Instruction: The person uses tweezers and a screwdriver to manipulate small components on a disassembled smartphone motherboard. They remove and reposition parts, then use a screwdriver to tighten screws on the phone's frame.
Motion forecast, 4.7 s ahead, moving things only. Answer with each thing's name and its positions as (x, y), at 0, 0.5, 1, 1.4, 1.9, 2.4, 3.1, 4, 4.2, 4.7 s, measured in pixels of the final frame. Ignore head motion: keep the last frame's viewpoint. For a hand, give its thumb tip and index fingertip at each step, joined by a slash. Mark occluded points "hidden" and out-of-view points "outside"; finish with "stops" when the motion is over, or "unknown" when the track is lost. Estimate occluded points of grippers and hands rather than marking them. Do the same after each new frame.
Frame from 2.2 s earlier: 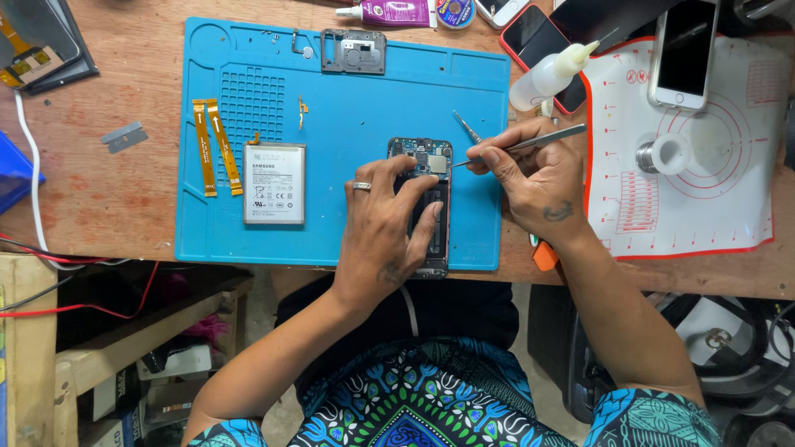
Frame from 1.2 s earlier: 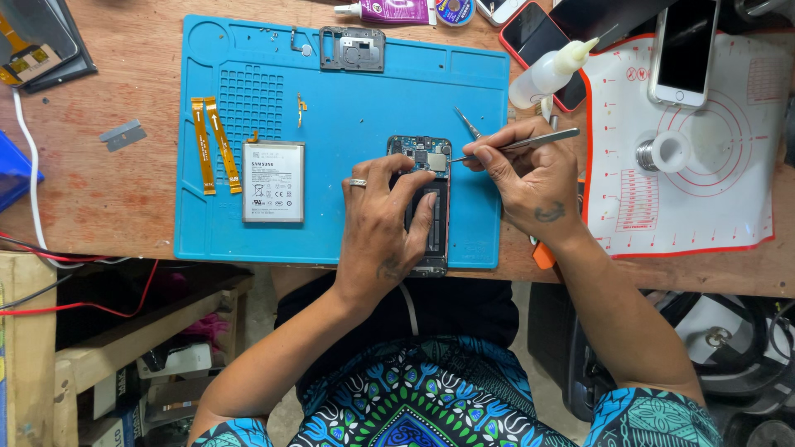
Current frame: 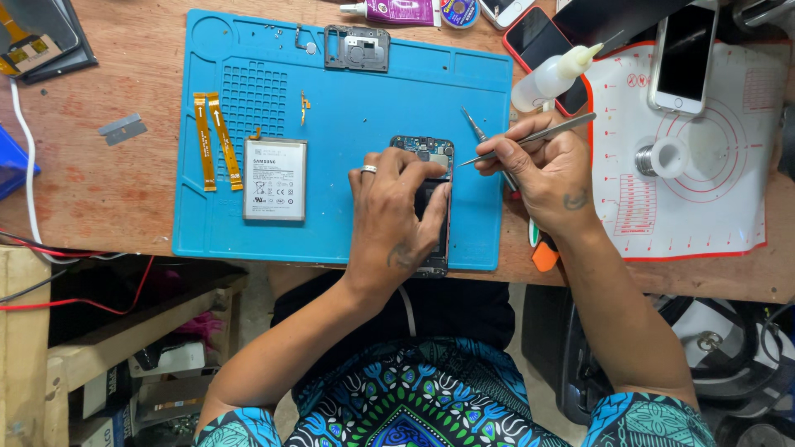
metal tweezers: (528, 139) (547, 149) (476, 167) (487, 167) (495, 165) (505, 157) (484, 165) (484, 163) (482, 165) (562, 151)
left hand: (447, 192)/(437, 172) (432, 180)/(431, 169) (413, 176)/(412, 166) (415, 178)/(415, 166) (461, 189)/(454, 181) (459, 185)/(449, 182) (459, 184)/(444, 179) (459, 184)/(447, 181) (457, 182)/(451, 169) (456, 176)/(442, 181)
right hand: (502, 141)/(511, 136) (515, 148)/(505, 147) (455, 169)/(454, 155) (471, 175)/(469, 167) (476, 171)/(469, 165) (478, 157)/(478, 148) (465, 167)/(464, 162) (462, 168)/(460, 166) (463, 170)/(454, 163) (539, 150)/(519, 128)

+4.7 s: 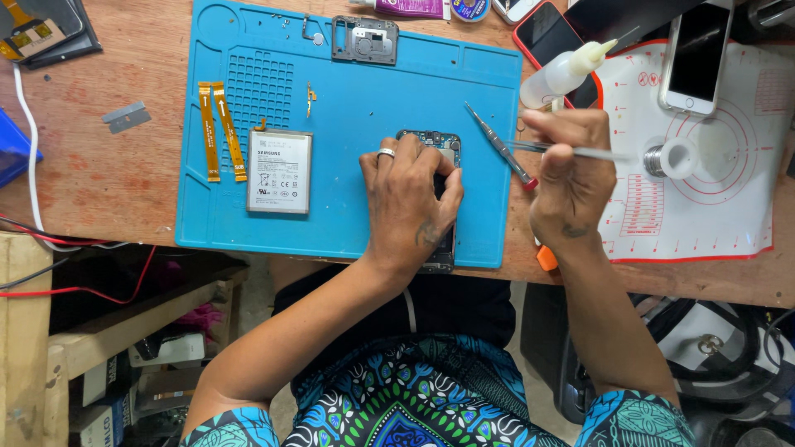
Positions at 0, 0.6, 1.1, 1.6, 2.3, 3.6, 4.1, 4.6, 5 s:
metal tweezers: (569, 150) (544, 151) (524, 153) (526, 153) (535, 161) (528, 152) stops
left hand: (461, 174)/(446, 178) (464, 174)/(447, 179) (458, 169)/(444, 178) (461, 167)/(447, 173) (466, 196)/(456, 178) (464, 198)/(460, 168) stops
right hand: (545, 148)/(525, 127) (506, 152)/(516, 142) (487, 157)/(496, 146) (492, 157)/(500, 146) (500, 161)/(509, 149) (500, 151)/(505, 147) (499, 150)/(504, 146) (503, 152)/(511, 147) (496, 154)/(503, 148)

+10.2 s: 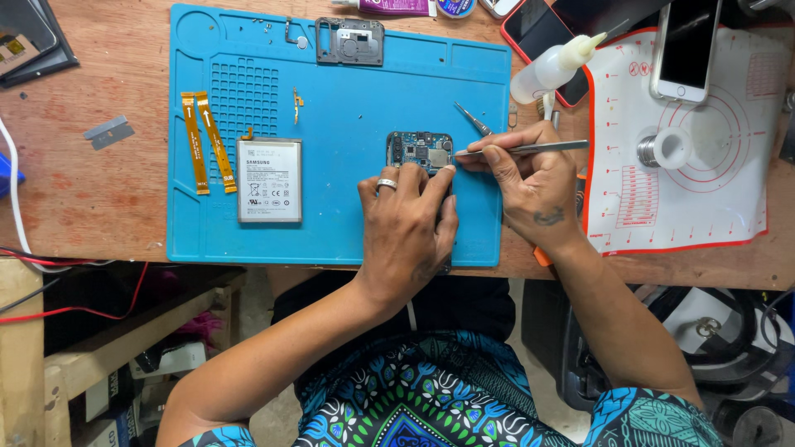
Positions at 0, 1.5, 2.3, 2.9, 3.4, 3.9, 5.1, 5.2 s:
metal tweezers: (520, 149) (524, 186) (518, 175) (520, 163) (516, 165) (517, 163) (523, 172) (507, 168)
left hand: (454, 203)/(449, 169) (446, 249)/(451, 216) (445, 248)/(451, 217) (445, 248)/(452, 212) (445, 248)/(452, 212) (444, 248)/(451, 212) (447, 249)/(447, 215) (454, 262)/(447, 222)
right hand: (486, 148)/(493, 144) (483, 195)/(495, 187) (479, 188)/(487, 178) (480, 177)/(484, 168) (476, 180)/(482, 168) (477, 177)/(484, 166) (494, 180)/(484, 182) (490, 194)/(490, 203)

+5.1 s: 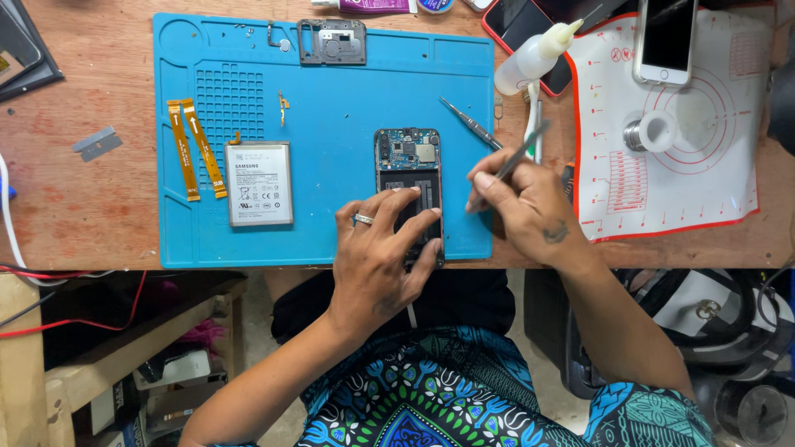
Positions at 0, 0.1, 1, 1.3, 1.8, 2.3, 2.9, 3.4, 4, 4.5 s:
metal tweezers: (509, 165) (494, 162) (463, 193) (468, 191) (475, 186) (475, 186) (466, 163) stops
left hand: (438, 246)/(436, 211) (445, 258)/(436, 219) (447, 273)/(435, 222) stops
right hand: (481, 174)/(472, 177) (478, 188)/(479, 197) (446, 200)/(475, 209) (447, 194)/(473, 203) (448, 182)/(469, 194) (446, 180)/(468, 191) (446, 165)/(467, 179) (447, 162)/(472, 179) stops

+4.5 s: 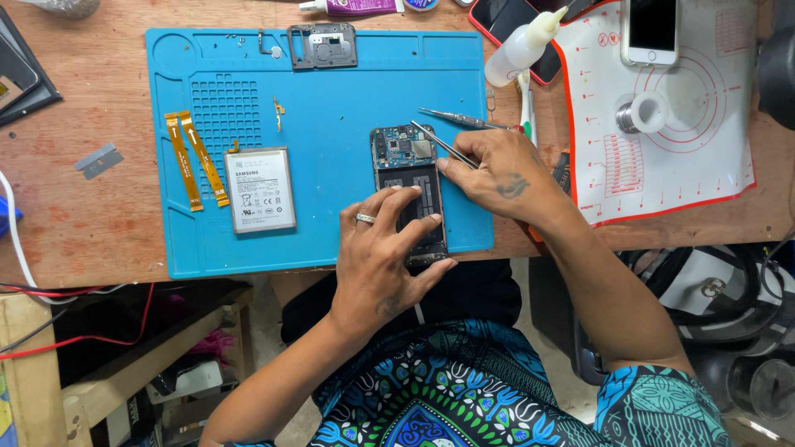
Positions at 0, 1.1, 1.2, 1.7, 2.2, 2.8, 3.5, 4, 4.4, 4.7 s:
metal tweezers: (460, 154) (459, 153) (459, 152) (513, 123) (450, 81) (440, 73) stops
precision screwdriver with red cap: (472, 122) (472, 122) (472, 122) (472, 122) (472, 122) (456, 136) (242, 86) (86, 15) (89, 18) (148, 63)
left hand: (449, 268)/(434, 220) (451, 266)/(436, 221) (449, 266)/(436, 221) (449, 268)/(436, 222) (450, 268)/(427, 215) (423, 234)/(411, 224) (389, 228)/(380, 223) (378, 227)/(372, 222) (374, 227)/(368, 219) (368, 206)/(359, 200)
right hand: (442, 161)/(471, 175) (441, 158)/(467, 170) (440, 158)/(463, 168) (484, 115)/(495, 128) (447, 95)/(453, 71) (491, 143)/(501, 134) (367, 75)/(381, 66) outside outside (340, 31)/(354, 7)

